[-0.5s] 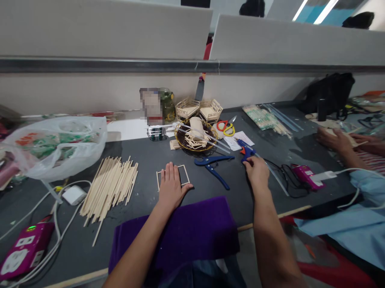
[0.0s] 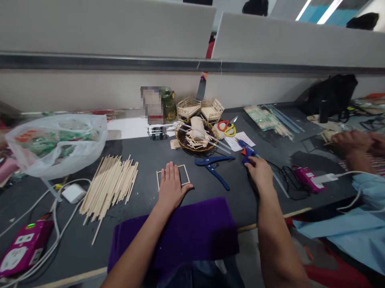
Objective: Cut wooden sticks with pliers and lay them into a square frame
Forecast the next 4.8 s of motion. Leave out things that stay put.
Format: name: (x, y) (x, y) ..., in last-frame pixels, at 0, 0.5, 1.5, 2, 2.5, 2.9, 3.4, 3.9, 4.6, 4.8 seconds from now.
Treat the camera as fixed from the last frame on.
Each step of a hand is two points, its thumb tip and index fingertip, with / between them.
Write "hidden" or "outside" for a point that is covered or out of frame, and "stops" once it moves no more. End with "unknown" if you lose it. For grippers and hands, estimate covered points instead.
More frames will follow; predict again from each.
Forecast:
blue cutting pliers: (212, 165) (212, 165) (212, 165) (213, 166) (215, 169) (216, 170) (212, 172) (214, 161) (223, 154) (223, 156)
right hand: (247, 162)/(248, 157) (208, 171)/(202, 169) (206, 174)/(201, 172) (218, 177)/(217, 177) (221, 180)/(225, 163) (221, 182)/(224, 168) (227, 171)/(224, 169) (227, 167)/(228, 169) (233, 157)/(234, 159) (249, 157)/(250, 159)

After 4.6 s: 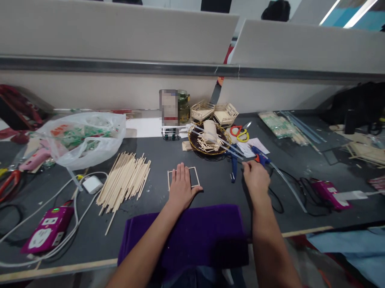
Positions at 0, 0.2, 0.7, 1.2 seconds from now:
blue hot glue gun: (260, 157) (260, 157) (261, 157) (269, 157)
right hand: (245, 163)/(246, 165) (263, 164)/(264, 166) (258, 164)/(260, 168) (264, 160)/(267, 162)

